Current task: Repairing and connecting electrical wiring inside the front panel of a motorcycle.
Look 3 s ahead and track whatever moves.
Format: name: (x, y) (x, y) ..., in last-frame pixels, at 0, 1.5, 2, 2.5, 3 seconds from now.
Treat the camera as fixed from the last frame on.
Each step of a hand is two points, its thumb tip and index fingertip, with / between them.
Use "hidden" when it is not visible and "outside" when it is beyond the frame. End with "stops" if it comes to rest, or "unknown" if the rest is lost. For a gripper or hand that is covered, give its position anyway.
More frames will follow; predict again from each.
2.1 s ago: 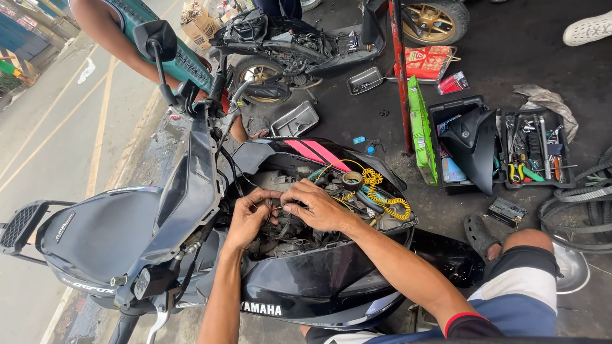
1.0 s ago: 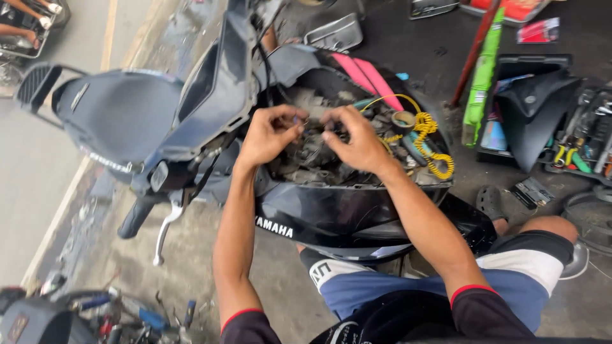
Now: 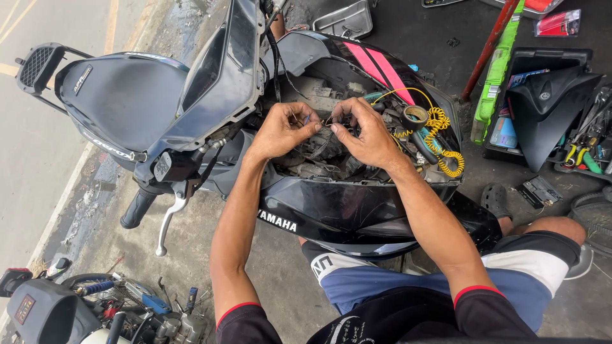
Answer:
left hand: (320, 126)/(318, 123) (327, 116)/(325, 114) (327, 116)/(330, 115) (323, 119)/(324, 121) (325, 123)/(326, 127)

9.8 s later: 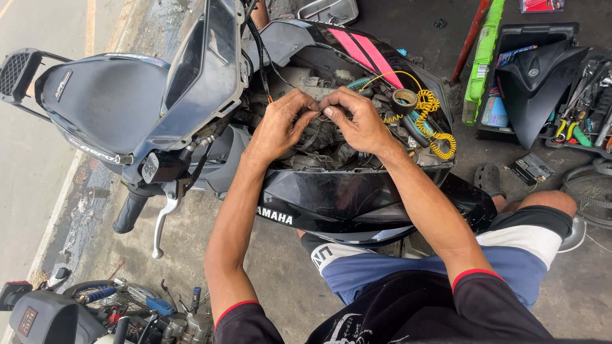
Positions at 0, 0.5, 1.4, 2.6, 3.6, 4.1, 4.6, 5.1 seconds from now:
thin electrical wires: (320, 110) (321, 116) (321, 121) (309, 122) (312, 114) (310, 125) (305, 121) (310, 117)
left hand: (316, 112)/(316, 110) (319, 115)/(317, 113) (320, 121)/(319, 117) (269, 138)/(266, 122) (303, 132)/(296, 105) (301, 131)/(302, 111) (290, 126)/(288, 116) (302, 119)/(302, 107)
right hand: (326, 105)/(320, 106) (322, 123)/(324, 114) (322, 124)/(325, 117) (321, 119)/(322, 111) (325, 111)/(325, 108) (315, 126)/(315, 121) (318, 122)/(319, 117) (317, 117)/(313, 113)

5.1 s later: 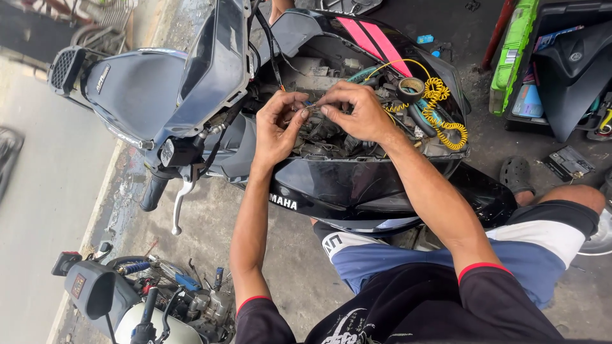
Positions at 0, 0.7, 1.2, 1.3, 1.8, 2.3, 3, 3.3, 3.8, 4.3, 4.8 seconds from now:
left hand: (305, 108)/(305, 96) (314, 104)/(315, 95) (317, 106)/(321, 106) (317, 106)/(319, 106) (315, 105)/(314, 106) (316, 105)/(317, 106) (318, 109)/(326, 108) (315, 105)/(324, 106) (314, 105)/(319, 106) (312, 106)/(318, 107) (314, 109)/(320, 111)

